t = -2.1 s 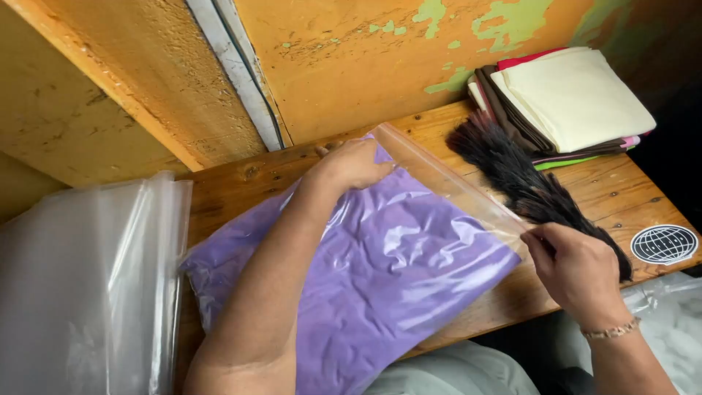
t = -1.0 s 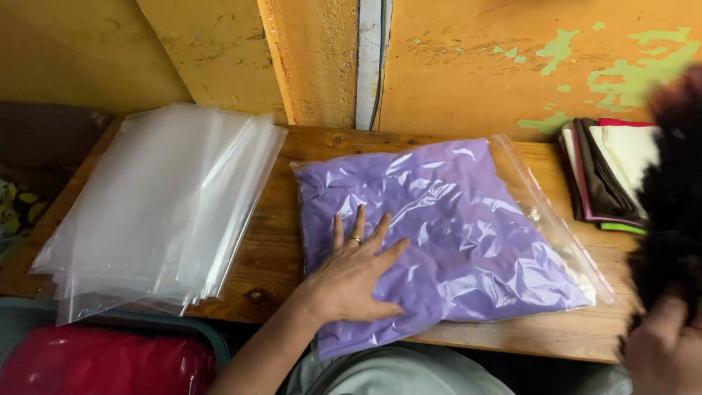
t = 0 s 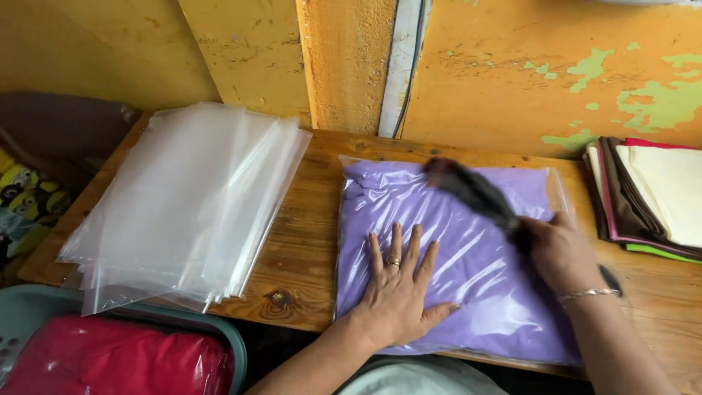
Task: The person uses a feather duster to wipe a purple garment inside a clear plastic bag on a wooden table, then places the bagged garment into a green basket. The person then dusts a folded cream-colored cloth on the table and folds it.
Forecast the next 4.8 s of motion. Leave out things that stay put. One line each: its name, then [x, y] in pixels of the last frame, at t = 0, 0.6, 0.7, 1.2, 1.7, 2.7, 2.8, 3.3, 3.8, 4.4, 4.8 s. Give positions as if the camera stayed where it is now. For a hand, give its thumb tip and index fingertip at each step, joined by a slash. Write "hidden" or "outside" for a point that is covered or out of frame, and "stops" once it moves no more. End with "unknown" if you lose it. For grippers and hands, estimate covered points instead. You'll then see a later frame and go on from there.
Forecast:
purple garment in clear plastic bag: [461, 258] [465, 250] [456, 252] [473, 249] [471, 243] [471, 246] [476, 239] [475, 243] [474, 243] stops
black feather duster: [516, 228] [514, 252] [587, 255] [440, 251] [382, 250] [551, 249] [442, 273] [500, 222] [533, 206] [529, 258] [481, 253]
left hand: [459, 305]/[435, 240] [451, 297]/[426, 226] [457, 295]/[432, 228] [442, 318]/[416, 227] [437, 313]/[410, 223] [446, 288]/[421, 217] [434, 297]/[408, 215] [433, 292]/[409, 213] [430, 289]/[413, 213] [460, 285]/[439, 236] [462, 298]/[439, 242]
right hand: [539, 242]/[521, 222] [532, 283]/[529, 271] [584, 269]/[588, 275] [458, 273]/[452, 247] [424, 291]/[425, 284] [556, 282]/[556, 268] [483, 315]/[473, 270] [504, 240]/[505, 243] [533, 216]/[532, 222] [549, 285]/[545, 271] [514, 297]/[507, 256]

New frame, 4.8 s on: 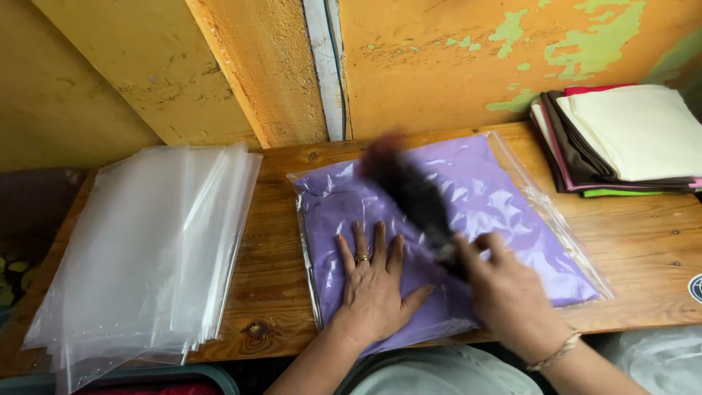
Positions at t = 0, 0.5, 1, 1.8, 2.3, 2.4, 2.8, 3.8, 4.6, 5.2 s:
purple garment in clear plastic bag: [430, 236] [429, 238] [436, 241] [432, 239] [433, 234] [434, 235] [428, 241] [438, 184] [446, 213] [443, 216]
black feather duster: [441, 239] [548, 195] [391, 211] [529, 207] [444, 252] [461, 231] [569, 219] [530, 241] [653, 242] [570, 221]
left hand: [432, 288]/[400, 237] [430, 286]/[396, 231] [418, 314]/[383, 231] [427, 281]/[397, 235] [426, 279]/[395, 238] [424, 277]/[395, 234] [406, 236]/[387, 205] [451, 182]/[456, 192] [460, 269]/[446, 228] [446, 254]/[420, 209]
right hand: [483, 274]/[467, 236] [558, 207]/[558, 209] [412, 217]/[396, 205] [542, 223]/[532, 217] [472, 274]/[460, 247] [491, 255]/[479, 232] [610, 246]/[589, 225] [527, 248]/[524, 229] [684, 274]/[673, 259] [583, 240]/[573, 225]

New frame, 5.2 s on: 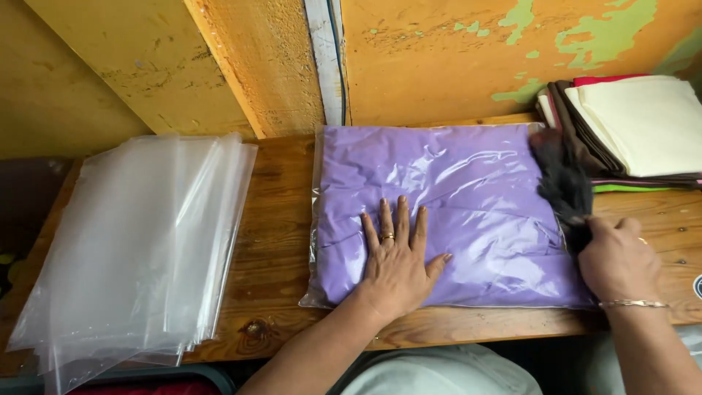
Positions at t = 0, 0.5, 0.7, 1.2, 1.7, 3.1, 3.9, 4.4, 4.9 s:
purple garment in clear plastic bag: [448, 215] [449, 216] [444, 214] [444, 216] [447, 213] [428, 227] [459, 236] [451, 239] [457, 243]
black feather duster: [576, 219] [469, 210] [559, 174] [463, 191] [417, 256] [530, 255] [432, 238] [517, 210] [533, 198]
left hand: [450, 255]/[424, 208] [457, 270]/[402, 221] [457, 264]/[398, 208] [434, 289]/[386, 214] [428, 278]/[395, 207] [398, 234]/[383, 207] [437, 236]/[410, 198] [443, 245]/[423, 205] [457, 251]/[426, 207]
right hand: [589, 240]/[578, 224] [496, 225]/[477, 201] [570, 193]/[565, 188] [476, 200]/[470, 192] [443, 280]/[434, 264] [552, 269]/[545, 249] [459, 259]/[460, 252] [528, 224]/[529, 225] [540, 204]/[546, 201]

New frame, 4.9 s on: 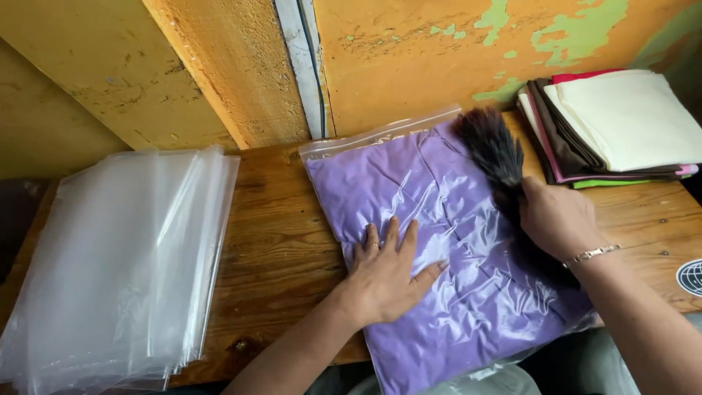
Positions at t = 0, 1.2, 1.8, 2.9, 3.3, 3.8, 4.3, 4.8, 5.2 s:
purple garment in clear plastic bag: [441, 247] [458, 264] [446, 263] [441, 250] [443, 252] [444, 252] [441, 254] [435, 259] [431, 264]
black feather duster: [516, 197] [569, 214] [413, 214] [545, 188] [477, 226] [414, 272] [470, 237] [561, 240] [542, 234]
left hand: [440, 256]/[410, 212] [434, 285]/[403, 241] [379, 228]/[359, 198] [384, 224]/[365, 192] [383, 226]/[364, 194] [381, 232]/[368, 200] [381, 225]/[362, 191] [385, 224]/[361, 187] [468, 328]/[449, 256]
right hand: [522, 203]/[529, 200] [578, 224]/[586, 222] [424, 225]/[418, 204] [552, 188]/[551, 193] [497, 249]/[495, 231] [462, 293]/[440, 251] [495, 275]/[481, 240] [575, 254]/[569, 240] [554, 254]/[552, 223]

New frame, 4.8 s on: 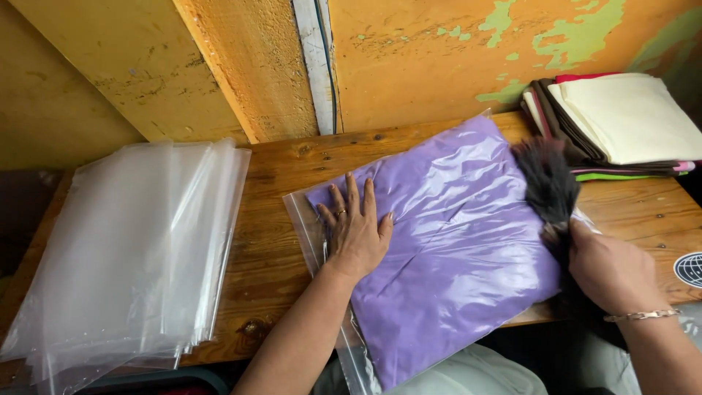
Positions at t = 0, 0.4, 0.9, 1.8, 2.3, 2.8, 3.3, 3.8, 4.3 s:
purple garment in clear plastic bag: [439, 248] [436, 250] [441, 255] [444, 255] [439, 253] [440, 254] [429, 252] [373, 263] [379, 269]
black feather duster: [559, 230] [541, 223] [453, 266] [524, 213] [430, 261] [554, 198] [578, 219] [508, 285] [507, 258]
left hand: [391, 214]/[367, 179] [472, 309]/[453, 243] [417, 253]/[388, 197] [423, 258]/[397, 203] [421, 258]/[399, 210] [430, 256]/[400, 197] [415, 288]/[395, 227] [404, 249]/[364, 211] [410, 272]/[369, 228]
right hand: [573, 242]/[567, 231] [553, 241]/[551, 212] [493, 290]/[472, 251] [535, 214]/[532, 208] [469, 268]/[452, 243] [555, 213]/[556, 205] [577, 215]/[588, 225] [518, 275]/[514, 285] [507, 266]/[510, 244]

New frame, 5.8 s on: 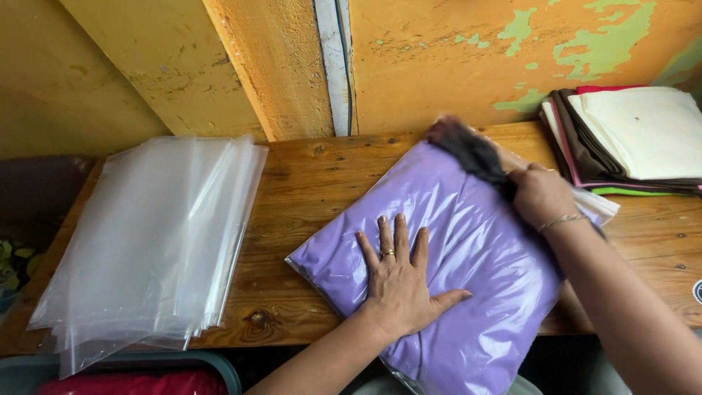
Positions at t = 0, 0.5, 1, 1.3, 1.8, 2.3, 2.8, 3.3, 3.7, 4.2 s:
purple garment in clear plastic bag: [444, 258] [451, 253] [450, 258] [453, 250] [453, 250] [451, 261] [410, 252] [432, 247] [433, 258] [403, 267]
black feather duster: [510, 181] [427, 219] [506, 199] [450, 276] [442, 284] [592, 230] [563, 249] [557, 225] [548, 221] [535, 227]
left hand: [470, 290]/[421, 226] [470, 289]/[424, 228] [451, 288]/[405, 214] [422, 289]/[386, 213] [427, 282]/[383, 211] [449, 283]/[419, 217] [389, 299]/[386, 213] [464, 269]/[434, 204] [439, 236]/[416, 193] [389, 279]/[396, 197]
right hand: [521, 193]/[508, 186] [448, 226]/[433, 216] [520, 206]/[522, 206] [477, 290]/[470, 276] [475, 304]/[460, 281] [601, 239]/[599, 235] [579, 263]/[575, 255] [563, 229]/[563, 212] [558, 226]/[558, 212] [542, 234]/[541, 219]

